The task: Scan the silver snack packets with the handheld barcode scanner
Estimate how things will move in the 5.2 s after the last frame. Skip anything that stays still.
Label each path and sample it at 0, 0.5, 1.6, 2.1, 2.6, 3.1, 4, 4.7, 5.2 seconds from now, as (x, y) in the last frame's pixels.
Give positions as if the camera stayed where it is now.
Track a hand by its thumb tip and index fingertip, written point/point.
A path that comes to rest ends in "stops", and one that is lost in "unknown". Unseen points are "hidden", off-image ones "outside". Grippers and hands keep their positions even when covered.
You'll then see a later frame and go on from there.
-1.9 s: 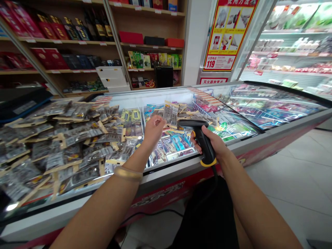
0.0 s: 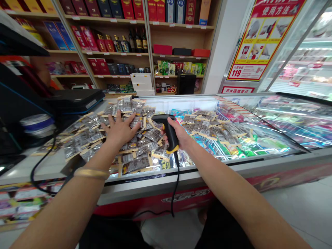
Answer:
black and yellow barcode scanner: (169, 129) (198, 129) (231, 138) (229, 139) (226, 139) (217, 133) (174, 131) (217, 122) (217, 124)
silver snack packet: hidden hidden (199, 117) (200, 114) (198, 113) (186, 109) hidden hidden hidden
left hand: (141, 123)/(135, 114) (153, 114)/(150, 105) (194, 120)/(193, 123) (196, 120)/(193, 122) (195, 119)/(191, 121) (181, 115)/(181, 118) (121, 128)/(109, 117) (194, 128)/(186, 121) (193, 133)/(183, 121)
right hand: (168, 117)/(161, 128) (196, 116)/(190, 127) (231, 126)/(222, 136) (231, 128)/(219, 136) (229, 128)/(218, 139) (220, 122)/(209, 131) (172, 118)/(166, 130) (220, 110)/(211, 120) (221, 111)/(210, 122)

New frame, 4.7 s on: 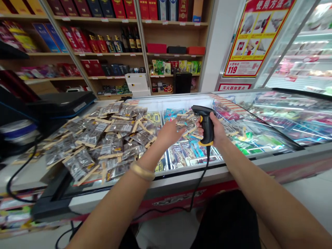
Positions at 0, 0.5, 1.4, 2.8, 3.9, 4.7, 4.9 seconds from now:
black and yellow barcode scanner: (206, 122) (207, 124) (201, 136) (163, 129) (198, 120) (197, 122) (195, 125)
silver snack packet: (183, 123) (181, 127) (169, 121) hidden hidden hidden hidden
silver snack packet: hidden hidden hidden hidden (180, 124) (165, 113) (163, 113)
left hand: (185, 129)/(177, 121) (184, 134)/(174, 121) (164, 115)/(161, 117) (107, 119)/(104, 112) (181, 128)/(180, 124) (165, 115)/(166, 115) (163, 114)/(165, 114)
right hand: (209, 110)/(201, 121) (210, 110)/(200, 122) (197, 125)/(192, 135) (160, 114)/(155, 127) (196, 106)/(189, 116) (194, 109)/(188, 119) (190, 113)/(186, 123)

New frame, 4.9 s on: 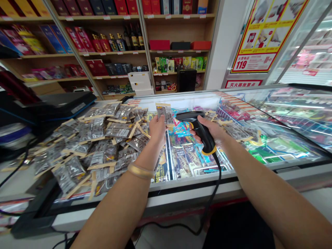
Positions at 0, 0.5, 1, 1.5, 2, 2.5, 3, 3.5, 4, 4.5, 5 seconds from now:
black and yellow barcode scanner: (201, 129) (200, 130) (184, 126) (155, 134) (164, 135) (168, 128) (225, 124) (237, 132) (237, 139) (225, 137) (201, 142)
silver snack packet: (164, 114) (164, 114) (102, 103) (100, 127) (100, 127) (100, 127) hidden hidden hidden hidden hidden
silver snack packet: hidden hidden hidden hidden hidden hidden hidden (195, 123) (190, 112) (185, 109) (162, 113)
left hand: (164, 116)/(166, 115) (164, 116)/(166, 116) (96, 105)/(92, 94) (96, 129)/(90, 122) (96, 125)/(86, 117) unknown
right hand: (194, 114)/(190, 126) (193, 115)/(191, 128) (180, 108)/(173, 122) (150, 116)/(146, 131) (161, 118)/(156, 132) (168, 111)/(158, 124) (228, 107)/(214, 121) (242, 117)/(228, 128) (241, 124)/(226, 135) (228, 120)/(214, 133) (202, 129)/(193, 141)

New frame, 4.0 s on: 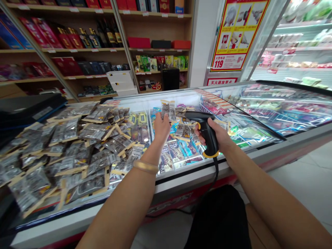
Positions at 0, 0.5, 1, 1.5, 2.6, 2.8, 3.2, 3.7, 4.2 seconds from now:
black and yellow barcode scanner: (206, 131) (196, 131) (174, 137) (173, 132) (174, 132) (200, 127) (207, 133) (207, 136) (203, 141)
silver snack packet: (168, 111) (161, 107) (138, 113) (135, 113) hidden hidden hidden hidden hidden
silver snack packet: hidden hidden hidden hidden hidden hidden (180, 129) (170, 122) (164, 124)
left hand: (165, 114)/(166, 117) (156, 111)/(158, 115) (133, 118)/(136, 122) (128, 116)/(130, 110) (129, 118)/(126, 108) (162, 121)/(158, 116) (183, 133)/(174, 133) (169, 120)/(162, 120) (162, 113)/(156, 116)
right hand: (207, 118)/(198, 129) (196, 115)/(187, 128) (173, 125)/(168, 137) (170, 117)/(165, 131) (172, 115)/(166, 129) (202, 115)/(192, 126) (210, 122)/(199, 132) (210, 124)/(198, 132) (205, 130)/(192, 138)

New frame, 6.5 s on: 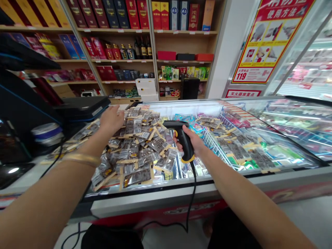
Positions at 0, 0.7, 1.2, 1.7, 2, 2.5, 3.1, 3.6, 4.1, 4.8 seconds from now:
black and yellow barcode scanner: (183, 138) (279, 144) (282, 148) (241, 139) (237, 137) (231, 142) (229, 145) (227, 142) (184, 136) (217, 130)
silver snack packet: hidden hidden (253, 150) (223, 143) (208, 136) (196, 121) (194, 123) (193, 123) (129, 116) hidden
left hand: (123, 112)/(120, 108) (226, 138)/(225, 130) (269, 169)/(261, 151) (227, 153)/(227, 140) (210, 143)/(198, 137) (193, 124)/(190, 126) (190, 123)/(188, 124) (187, 120)/(185, 121) (126, 113)/(124, 111) (171, 114)/(170, 108)
right hand: (181, 123)/(175, 134) (290, 133)/(264, 139) (288, 136)/(273, 144) (242, 125)/(233, 135) (238, 123)/(229, 134) (232, 129)/(222, 138) (229, 134)/(221, 144) (226, 129)/(218, 139) (182, 121)/(176, 133) (218, 116)/(209, 126)

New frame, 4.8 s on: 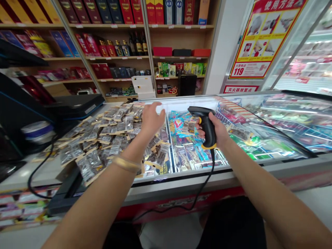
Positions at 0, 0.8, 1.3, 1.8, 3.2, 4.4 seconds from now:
black and yellow barcode scanner: (207, 124) (220, 132) (217, 139) (216, 141) (166, 125) (247, 139)
silver snack packet: hidden (184, 119) (180, 123) (179, 124) hidden hidden
left hand: (162, 111)/(161, 105) (183, 121)/(180, 120) (178, 115)/(176, 117) (177, 115)/(176, 117) (114, 104)/(109, 104) (218, 136)/(206, 130)
right hand: (207, 111)/(199, 121) (220, 120)/(212, 131) (215, 128)/(205, 137) (213, 129)/(204, 139) (162, 110)/(155, 123) (250, 125)/(238, 136)

